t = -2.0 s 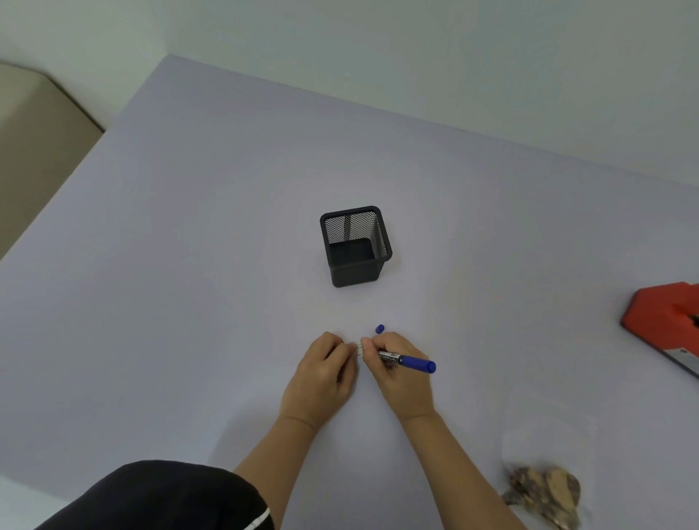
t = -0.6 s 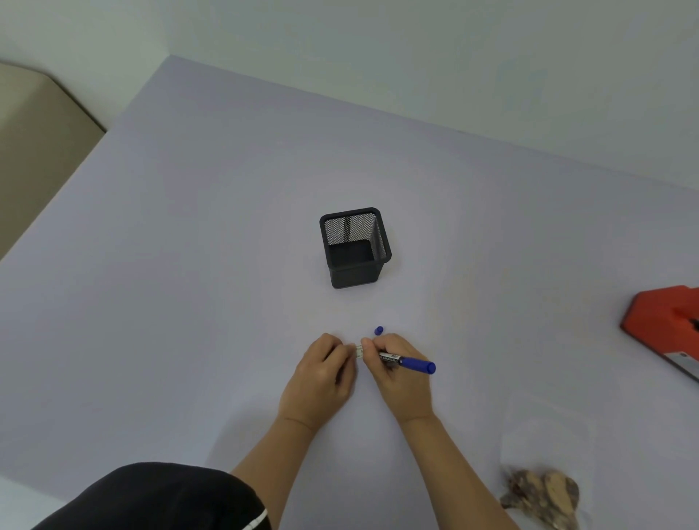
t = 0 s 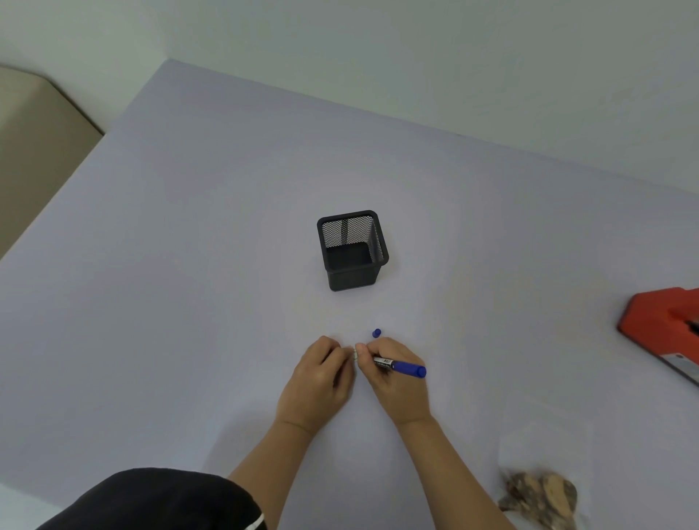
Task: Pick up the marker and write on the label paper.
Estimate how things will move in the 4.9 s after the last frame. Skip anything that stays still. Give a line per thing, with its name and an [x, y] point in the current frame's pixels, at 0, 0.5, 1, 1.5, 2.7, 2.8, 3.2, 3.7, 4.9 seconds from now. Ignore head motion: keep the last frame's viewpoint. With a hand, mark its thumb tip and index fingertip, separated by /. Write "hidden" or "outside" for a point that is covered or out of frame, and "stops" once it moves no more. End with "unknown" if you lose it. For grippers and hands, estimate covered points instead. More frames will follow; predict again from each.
blue marker: [390, 364] [392, 362] [391, 361] [391, 360] [386, 357] [386, 357] [390, 356] [390, 356] [518, 367]
left hand: [346, 354]/[343, 359] [345, 354]/[344, 359] [344, 354]/[344, 356] [344, 355]/[344, 355] [342, 353]/[342, 353] [342, 353]/[342, 353] [343, 354]/[343, 352] [344, 354]/[344, 350] [374, 339]/[383, 326]
right hand: [363, 344]/[369, 363] [362, 344]/[370, 363] [362, 343]/[370, 363] [364, 341]/[371, 362] [363, 340]/[371, 362] [364, 340]/[372, 361] [365, 339]/[373, 360] [364, 338]/[371, 358] [507, 345]/[496, 352]

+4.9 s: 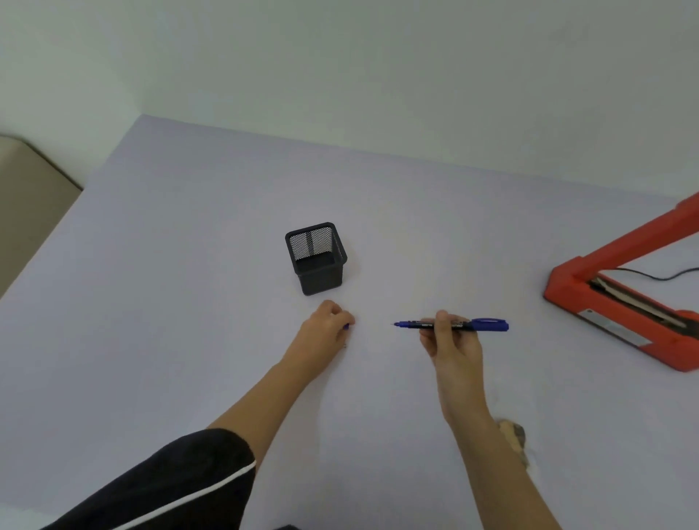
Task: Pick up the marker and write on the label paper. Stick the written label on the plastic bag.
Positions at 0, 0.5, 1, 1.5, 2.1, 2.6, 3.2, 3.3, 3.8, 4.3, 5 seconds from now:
blue marker: [451, 325] [454, 315] [434, 305] [390, 259] [327, 280] [322, 247] stops
small blue marker cap: [346, 326] [364, 315] [366, 307] [328, 275] hidden hidden hidden hidden hidden hidden hidden
small white written label: hidden hidden [329, 355] [329, 355] [329, 355] [329, 355] [329, 341] [326, 338] [319, 336] [319, 339] [316, 344]
left hand: [344, 329]/[351, 318] [357, 318]/[366, 307] [356, 304]/[367, 300] [316, 272]/[329, 265] [301, 287]/[302, 261] [303, 339]/[302, 327] [327, 341]/[325, 341] [323, 338]/[326, 330] [315, 339]/[317, 316] [313, 339]/[314, 321] [307, 326]/[318, 334]
right hand: [442, 311]/[435, 317] [446, 301]/[440, 305] [417, 295]/[421, 300] [404, 226]/[405, 224] [321, 269]/[331, 250] [362, 319]/[357, 305] [344, 335]/[343, 332] [343, 332]/[341, 327] [339, 328]/[337, 319] stops

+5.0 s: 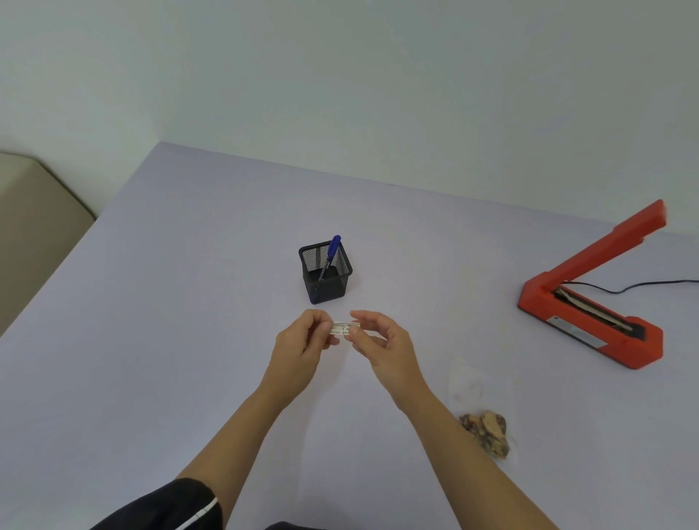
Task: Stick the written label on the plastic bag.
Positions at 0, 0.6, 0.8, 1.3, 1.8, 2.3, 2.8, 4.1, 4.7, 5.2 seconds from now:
small white written label: [341, 329] [338, 331] [331, 323] [312, 333] [457, 354] [499, 388] [496, 388] [495, 388] [489, 385] [482, 286]
white label backing paper: hidden hidden [340, 334] [386, 298] stops
clear plastic bag of brown slices: [484, 422] [484, 422] [484, 422] [484, 422] [484, 422] [484, 422] [484, 422] [491, 417] [485, 414] [478, 310]
left hand: [324, 322]/[334, 329] [319, 323]/[328, 330] [310, 317]/[320, 322] [292, 331]/[299, 336] [430, 348]/[436, 352] [475, 379]/[477, 384] [472, 379]/[473, 382] [496, 397]/[475, 371] [470, 409]/[436, 378] [467, 309]/[440, 290]
right hand: [351, 328]/[349, 315] [342, 339]/[339, 329] [341, 340]/[341, 324] [333, 355]/[335, 333] [480, 369]/[474, 355] [507, 394]/[504, 377] [500, 389]/[503, 375] [500, 380]/[501, 371] [509, 424]/[525, 409] [482, 325]/[505, 304]

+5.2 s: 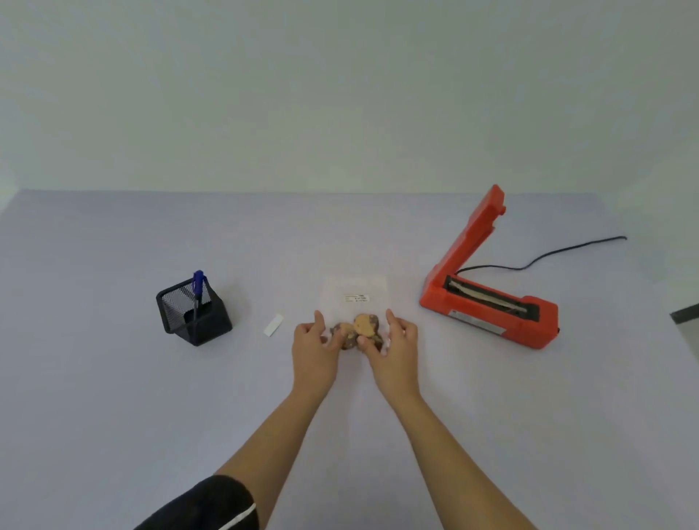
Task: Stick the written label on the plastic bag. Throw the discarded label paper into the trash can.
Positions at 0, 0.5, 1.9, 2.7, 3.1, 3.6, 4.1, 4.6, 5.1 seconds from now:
blue marker: [197, 298] [197, 298] [209, 277] [290, 171] [285, 178] stops
small white written label: [357, 297] [339, 214] [336, 206] stops
white label backing paper: [273, 325] [273, 325] [273, 325] [273, 325] [273, 325] [280, 318] [198, 383] outside outside
clear plastic bag of brown slices: [357, 323] [338, 230] [336, 223] stops
black mesh pen holder: [193, 311] [193, 311] [203, 286] [285, 178] [281, 188] stops
left hand: [341, 326]/[318, 308] [325, 225]/[308, 221] [231, 274]/[186, 261] [307, 177]/[269, 161] [275, 267]/[271, 258] [271, 322]/[271, 320] [187, 402]/[192, 402] outside outside
right hand: [360, 339]/[387, 311] [341, 235]/[363, 219] [306, 280]/[315, 266] [311, 282]/[318, 264] [312, 280]/[320, 264] [311, 281]/[318, 263] [233, 360]/[239, 331] outside outside

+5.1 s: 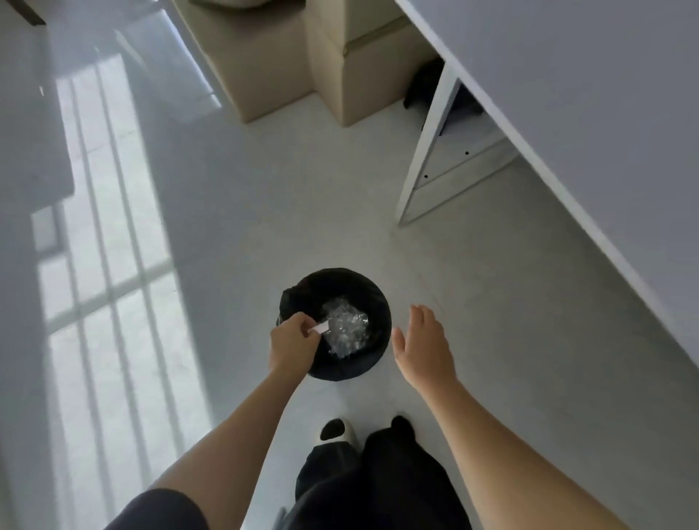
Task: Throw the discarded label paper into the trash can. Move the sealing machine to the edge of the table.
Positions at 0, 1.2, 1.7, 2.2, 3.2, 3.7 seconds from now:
left hand: [310, 331]/[316, 326] [318, 321]/[320, 308] outside unknown
right hand: [394, 323]/[410, 302] [397, 325]/[416, 301] outside unknown

